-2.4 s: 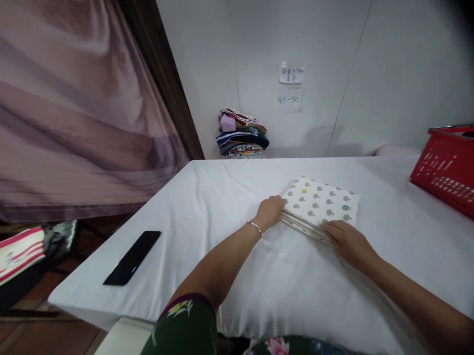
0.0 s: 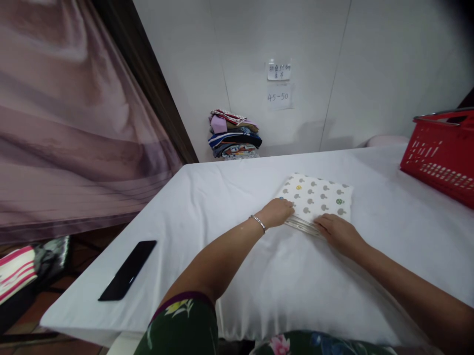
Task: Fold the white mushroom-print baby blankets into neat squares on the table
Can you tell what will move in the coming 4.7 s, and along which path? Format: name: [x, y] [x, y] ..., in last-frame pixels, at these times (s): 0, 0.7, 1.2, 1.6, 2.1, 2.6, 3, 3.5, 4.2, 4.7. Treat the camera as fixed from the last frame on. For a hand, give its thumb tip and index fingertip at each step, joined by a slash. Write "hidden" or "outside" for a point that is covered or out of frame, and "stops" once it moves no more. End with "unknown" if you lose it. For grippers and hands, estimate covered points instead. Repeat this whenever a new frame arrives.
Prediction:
left hand: [286, 214]/[288, 217] [283, 219]/[286, 219] [297, 206]/[293, 206] [304, 215]/[299, 201] [305, 215]/[300, 201] [304, 214]/[299, 201] [303, 215]/[300, 201] [303, 213]/[299, 200] [303, 210]/[299, 199] [329, 224]/[330, 217]
right hand: [318, 224]/[315, 228] [318, 232]/[312, 230] [323, 236]/[308, 228] [322, 236]/[309, 228] [304, 199]/[304, 190] [286, 188]/[284, 179] [309, 178]/[309, 170] [329, 180]/[331, 180] [350, 207]/[349, 212] [342, 231]/[342, 230]

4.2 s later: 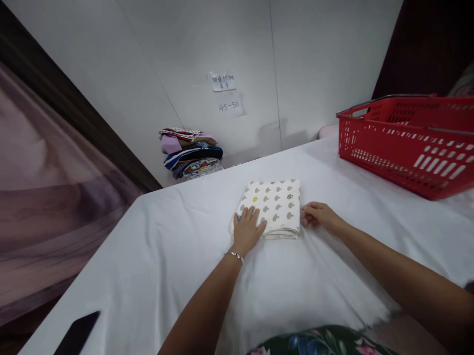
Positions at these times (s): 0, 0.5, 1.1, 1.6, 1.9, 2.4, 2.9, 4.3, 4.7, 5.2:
white mushroom-print baby blanket: [270, 207] [269, 208] [270, 209] [269, 207] [269, 208] [268, 206] [269, 207] [270, 210] [276, 213] [282, 222]
left hand: [263, 222]/[260, 211] [285, 233]/[287, 224] [291, 237]/[294, 225] [284, 221]/[286, 217] [287, 225]/[289, 218] [281, 219]/[282, 217] [291, 232]/[295, 225] [239, 209]/[238, 216] [248, 218]/[248, 223] [267, 237]/[261, 235]
right hand: [302, 208]/[304, 212] [297, 237]/[298, 234] [298, 235]/[298, 234] [300, 231]/[298, 230] [294, 229]/[298, 233] [293, 226]/[298, 234] [294, 218]/[297, 221] [293, 225]/[295, 210] [301, 211]/[305, 197] [292, 222]/[287, 203]

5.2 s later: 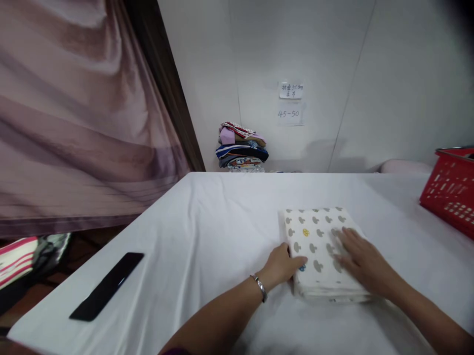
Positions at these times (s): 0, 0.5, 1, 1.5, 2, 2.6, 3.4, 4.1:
left hand: [305, 260]/[295, 254] [287, 222]/[280, 217] [286, 219]/[289, 209] [282, 212]/[286, 210] [281, 212]/[284, 209] [316, 247]/[308, 230] [316, 247]/[309, 229] [299, 241]/[286, 225]
right hand: [339, 257]/[337, 233] [339, 262]/[336, 240] [338, 260]/[335, 240] [304, 290]/[291, 259] [302, 287]/[291, 257] [320, 229]/[311, 221] [301, 214]/[301, 205] unknown

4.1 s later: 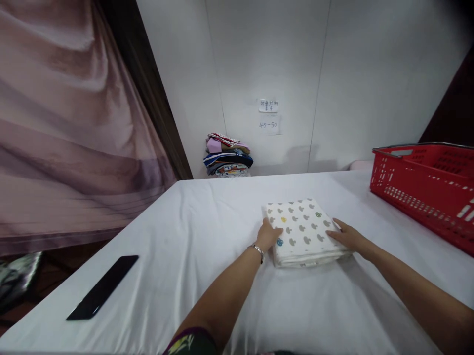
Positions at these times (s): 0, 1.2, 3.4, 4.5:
white mushroom-print baby blanket: [303, 232] [278, 225] stops
left hand: [280, 227]/[269, 217] [292, 245]/[300, 244] [242, 244]/[245, 230] [237, 239]/[241, 235]

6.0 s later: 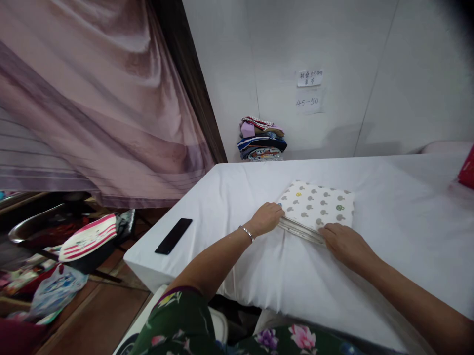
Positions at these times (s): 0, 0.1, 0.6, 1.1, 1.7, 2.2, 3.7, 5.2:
left hand: [277, 216]/[282, 220] [276, 219]/[282, 222] [280, 226]/[286, 221] [279, 219]/[284, 221] [273, 217]/[277, 217] stops
right hand: [330, 237]/[322, 238] [330, 239]/[322, 240] [325, 241]/[320, 241] [323, 239]/[317, 241] [325, 239]/[317, 238] [325, 239]/[315, 235] [325, 234]/[315, 227] [329, 245]/[312, 236]

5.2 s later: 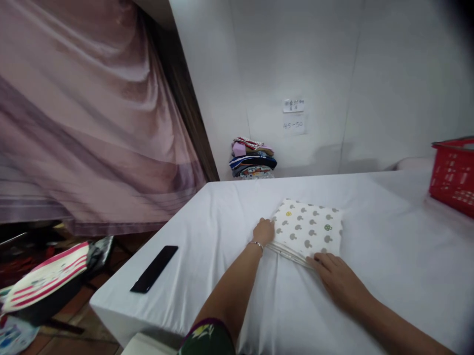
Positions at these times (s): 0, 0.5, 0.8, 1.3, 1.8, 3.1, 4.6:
white mushroom-print baby blanket: [306, 229] [306, 228] [306, 229] [302, 229] [298, 211] stops
right hand: [324, 270]/[306, 260] [329, 268]/[314, 253] [347, 227]/[344, 221] [330, 208]/[333, 207] [328, 198]/[331, 199] [333, 205]/[331, 202] [332, 202]/[330, 201]

